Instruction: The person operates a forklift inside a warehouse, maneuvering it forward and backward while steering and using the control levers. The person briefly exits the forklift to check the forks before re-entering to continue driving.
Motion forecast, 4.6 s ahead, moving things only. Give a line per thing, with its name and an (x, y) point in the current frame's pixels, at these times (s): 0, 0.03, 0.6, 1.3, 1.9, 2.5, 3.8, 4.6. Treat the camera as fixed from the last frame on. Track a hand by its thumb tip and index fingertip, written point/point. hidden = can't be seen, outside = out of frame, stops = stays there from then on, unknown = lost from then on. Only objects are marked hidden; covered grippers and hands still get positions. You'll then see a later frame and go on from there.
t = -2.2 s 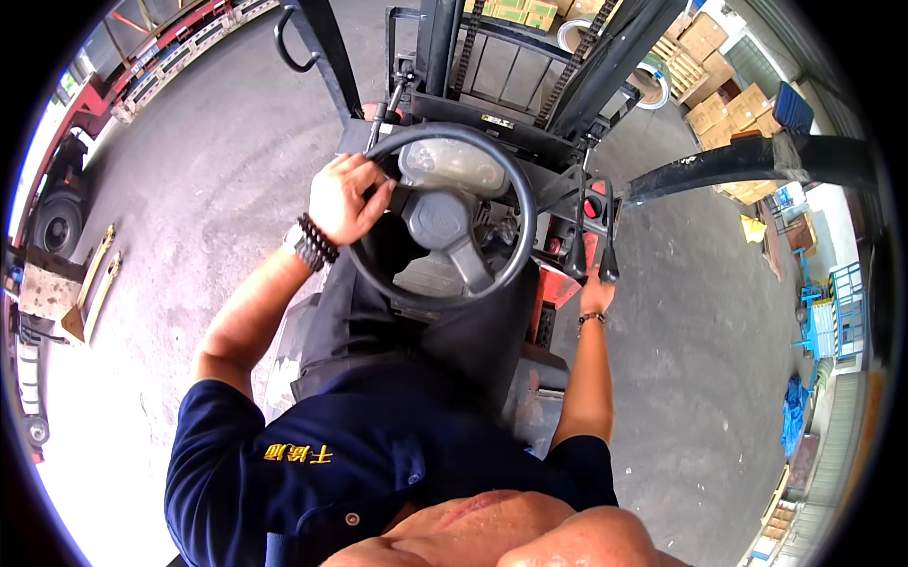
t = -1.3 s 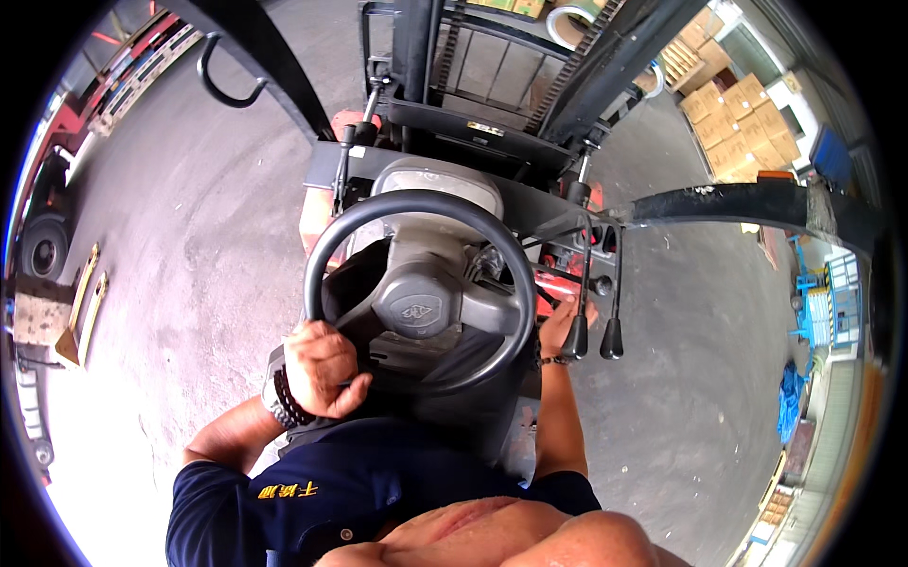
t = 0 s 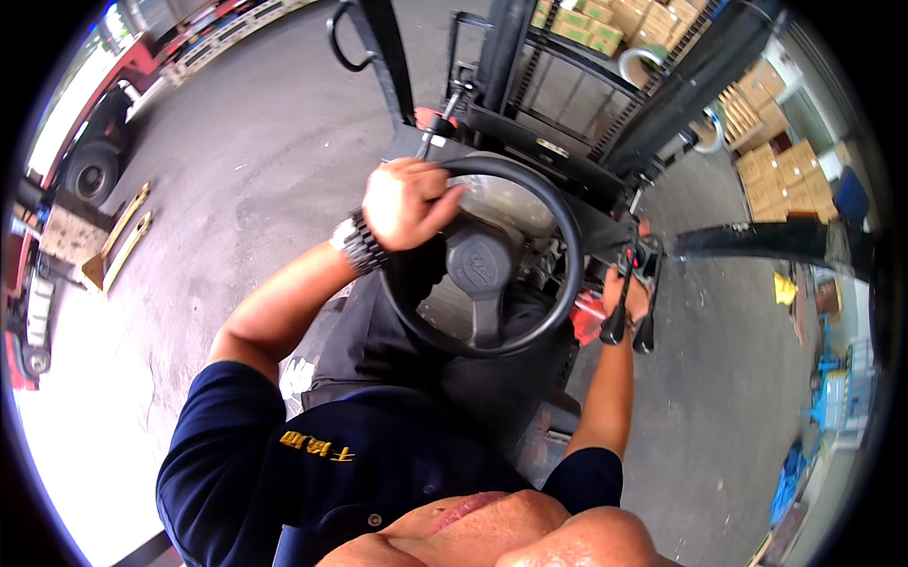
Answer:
black steering wheel: (480, 258) (481, 258) (496, 244) (483, 233) (460, 221) (463, 206) (494, 211) (490, 213)
black control lever: (617, 312) (617, 312) (617, 312) (603, 298) (607, 268) (605, 257) (614, 273) (616, 277)
left hand: (457, 193)/(428, 201) (446, 208)/(418, 217) (633, 241)/(610, 232) (502, 156)/(476, 165) (486, 146)/(457, 156) (525, 140)/(498, 147) (434, 222)/(411, 227) (452, 204)/(423, 206)
right hand: (616, 265)/(626, 277) (615, 265)/(625, 277) (561, 323)/(565, 314) (578, 303)/(584, 310) (581, 279)/(586, 282) (581, 263)/(587, 268) (587, 286)/(595, 294) (592, 292)/(597, 302)

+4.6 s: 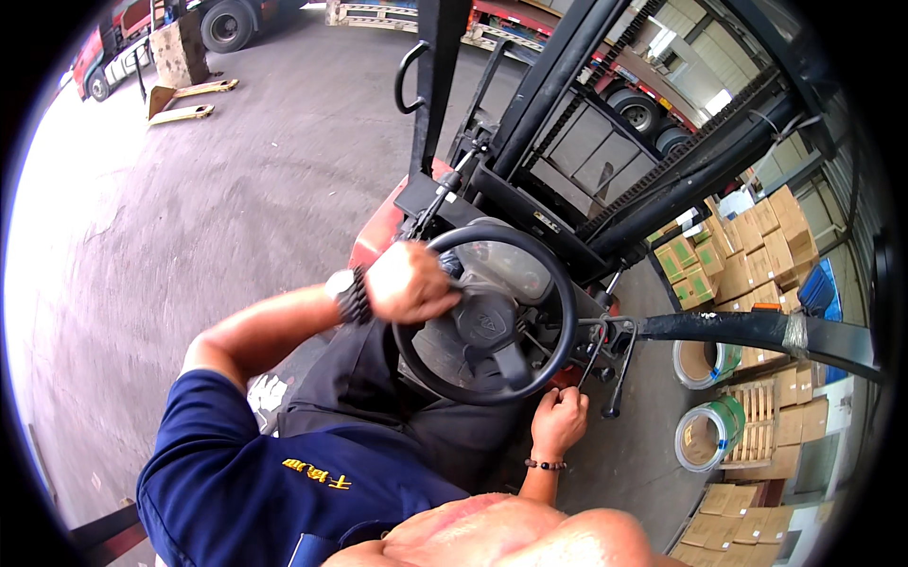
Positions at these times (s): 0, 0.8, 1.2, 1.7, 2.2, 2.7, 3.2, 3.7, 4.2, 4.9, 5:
black steering wheel: (484, 316) (493, 317) (505, 310) (502, 314) (499, 307) (503, 315) (499, 319) (511, 319) (511, 314) (546, 310) (547, 311)
black control lever: (582, 380) (584, 383) (587, 377) (586, 379) (580, 383) (588, 377) (589, 374) (591, 385) (604, 362) (646, 310) (647, 305)
left hand: (452, 301)/(425, 295) (572, 279)/(550, 270) (549, 255)/(518, 249) (446, 338)/(422, 334) (598, 367)/(578, 358) (510, 248)/(479, 251) (455, 379)/(431, 377) (554, 429)/(540, 419) (615, 295)/(597, 290) (585, 245)/(559, 248) (586, 246)/(560, 249)
right hand: (557, 389)/(559, 399) (559, 391)/(562, 401) (563, 384)/(565, 392) (563, 382)/(565, 392) (560, 378)/(563, 385) (565, 381)/(567, 391) (567, 379)/(568, 390) (570, 390)/(572, 398) (583, 372)/(586, 376) (638, 313)/(639, 316) (641, 307)/(641, 311)

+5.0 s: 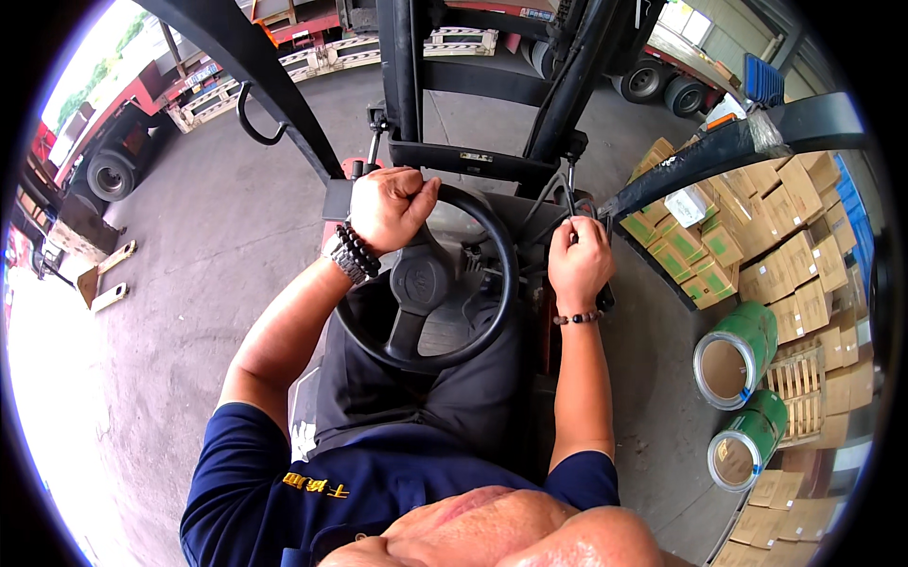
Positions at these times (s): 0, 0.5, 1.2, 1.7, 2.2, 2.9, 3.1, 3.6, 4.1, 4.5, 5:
black steering wheel: (423, 276) (416, 260) (433, 240) (439, 235) (426, 248) (436, 243) (448, 239) (450, 242) (437, 262) (430, 248) (430, 236)
black control lever: (573, 215) (558, 179) (556, 169) (555, 161) (557, 162) (572, 232) (572, 232) (572, 232) (572, 232) (572, 232) (561, 226)
black control lever: (606, 296) (606, 296) (606, 296) (606, 296) (606, 296) (601, 204) (603, 200) (599, 178) (599, 187) (594, 191) (599, 226)
left hand: (437, 184)/(409, 203) (449, 171)/(416, 188) (453, 158)/(421, 174) (496, 168)/(464, 176) (512, 349)/(485, 343) (389, 199)/(359, 221) (451, 172)/(416, 187) (533, 192)/(501, 194) (458, 372)/(441, 368) (366, 253)/(342, 268) (382, 186)/(361, 204)
right hand: (568, 220)/(572, 226) (555, 184)/(561, 195) (548, 174)/(552, 183) (548, 167)/(553, 175) (548, 173)/(554, 179) (614, 201)/(604, 201) (616, 196)/(607, 195) (613, 171)/(604, 170) (612, 179)/(604, 179) (604, 187)/(596, 184) (526, 255)/(532, 256)

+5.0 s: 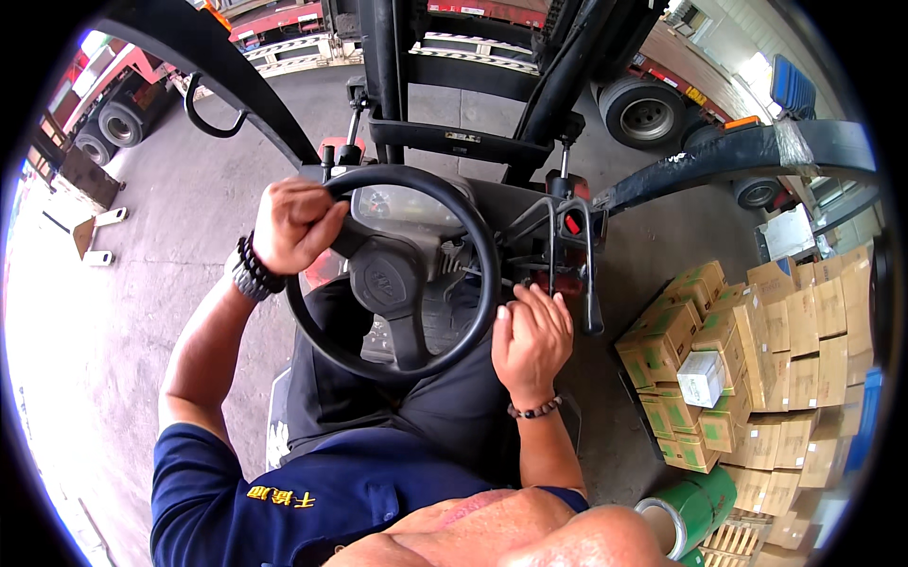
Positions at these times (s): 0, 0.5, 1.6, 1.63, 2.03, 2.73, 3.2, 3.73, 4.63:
black steering wheel: (389, 274) (400, 284) (396, 286) (397, 286) (398, 283) (398, 278) (403, 282) (427, 258) (428, 275)
black control lever: (550, 286) (551, 307) (563, 291) (563, 291) (563, 291) (563, 291) (563, 291) (568, 253) (580, 245)
black control lever: (592, 302) (592, 302) (609, 219) (609, 219) (599, 243) (606, 235) (605, 206) (577, 292) (577, 292)
left hand: (342, 207)/(314, 226) (431, 201)/(385, 211) (356, 225)/(324, 244) (356, 225)/(323, 243) (357, 225)/(323, 243) (328, 283)/(298, 297) (350, 336)/(315, 346) (528, 357)/(501, 349) (398, 219)/(376, 241)
right hand: (503, 309)/(511, 308) (514, 336)/(514, 334) (622, 218)/(616, 213) (622, 219)/(616, 214) (611, 247)/(604, 242) (606, 255)/(596, 256) (617, 225)/(606, 226) (556, 276)/(557, 277) (577, 258)/(574, 256)

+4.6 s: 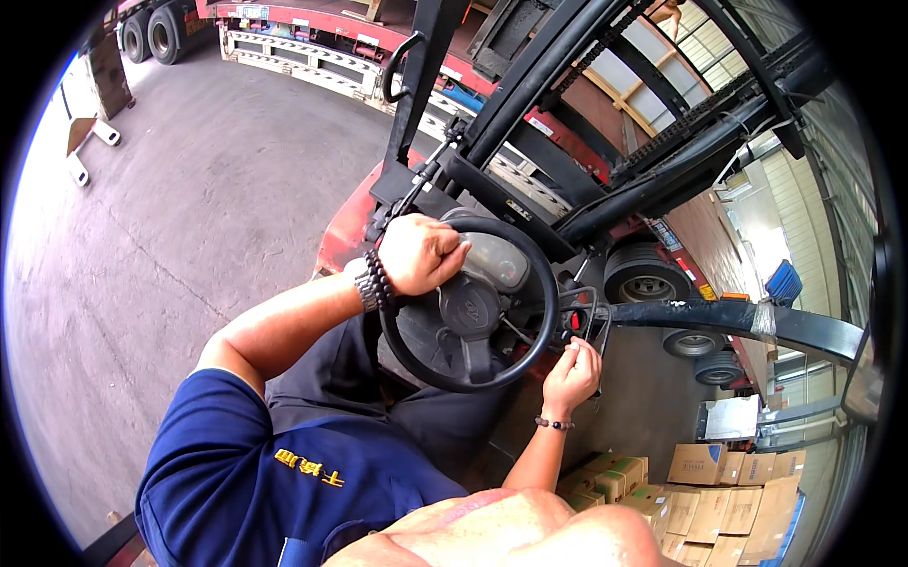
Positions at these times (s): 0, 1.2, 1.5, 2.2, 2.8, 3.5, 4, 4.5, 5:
black steering wheel: (468, 305) (467, 296) (461, 296) (453, 302) stops
black control lever: (585, 335) (584, 325) (573, 345) (563, 362) (581, 346) (575, 332) (561, 364) stops
black control lever: (602, 354) (602, 354) (602, 354) (602, 354) (602, 354) (602, 354) (591, 354) (581, 366) (578, 365)
left hand: (467, 248)/(438, 257) (556, 245)/(530, 248) (572, 278)/(547, 276) (568, 312)/(545, 308) (570, 334)/(546, 328) (568, 331)/(545, 326) (557, 368)/(540, 360) (547, 386)/(529, 376) (533, 399)/(515, 387)
right hand: (575, 344)/(572, 342) (569, 331)/(572, 334) (558, 349)/(570, 343) (534, 343)/(535, 347) (561, 358)/(561, 361) (560, 342)/(565, 344) (579, 360)/(571, 376) (567, 375)/(561, 388) (562, 377)/(554, 389)

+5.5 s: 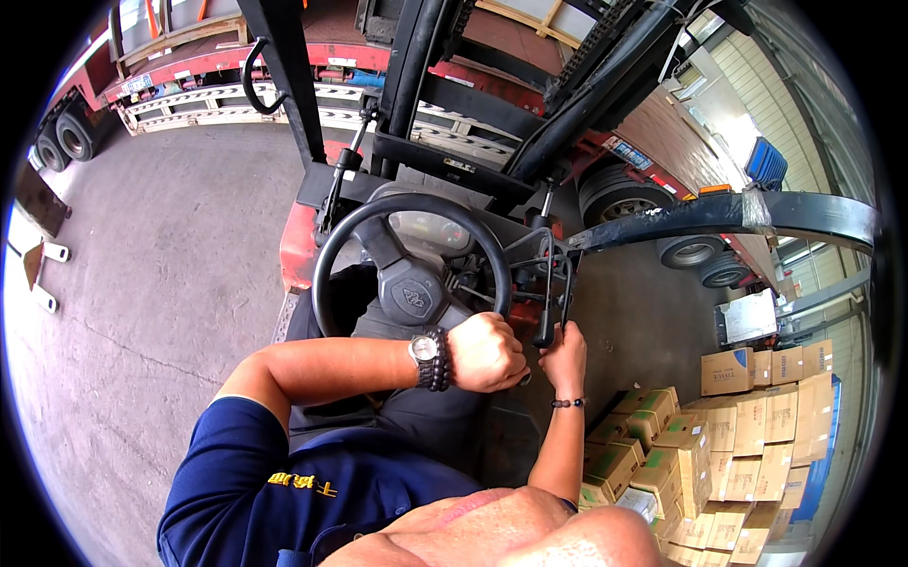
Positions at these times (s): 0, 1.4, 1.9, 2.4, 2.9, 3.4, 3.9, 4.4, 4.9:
black steering wheel: (411, 291) (419, 285) (408, 291) (409, 287) (406, 299) (408, 283) (408, 289) (408, 293) (415, 269)
black control lever: (565, 318) (572, 311) (573, 301) (569, 309) (564, 318) (568, 306) (567, 309) (578, 316) (578, 316)
left hand: (522, 374)/(498, 366) (446, 199)/(412, 211) (435, 204)/(401, 217) (376, 228)/(341, 246) (357, 258)/(328, 279) (353, 257)/(328, 278) (353, 259)/(327, 279) (381, 364)/(352, 369) (548, 277)/(526, 277)
right hand: (557, 323)/(551, 336) (570, 314)/(560, 316) (572, 307)/(561, 306) (564, 316)/(552, 316) (558, 322)/(548, 325) (562, 317)/(551, 320) (562, 313)/(552, 316) (581, 302)/(561, 298) (498, 311)/(507, 313)

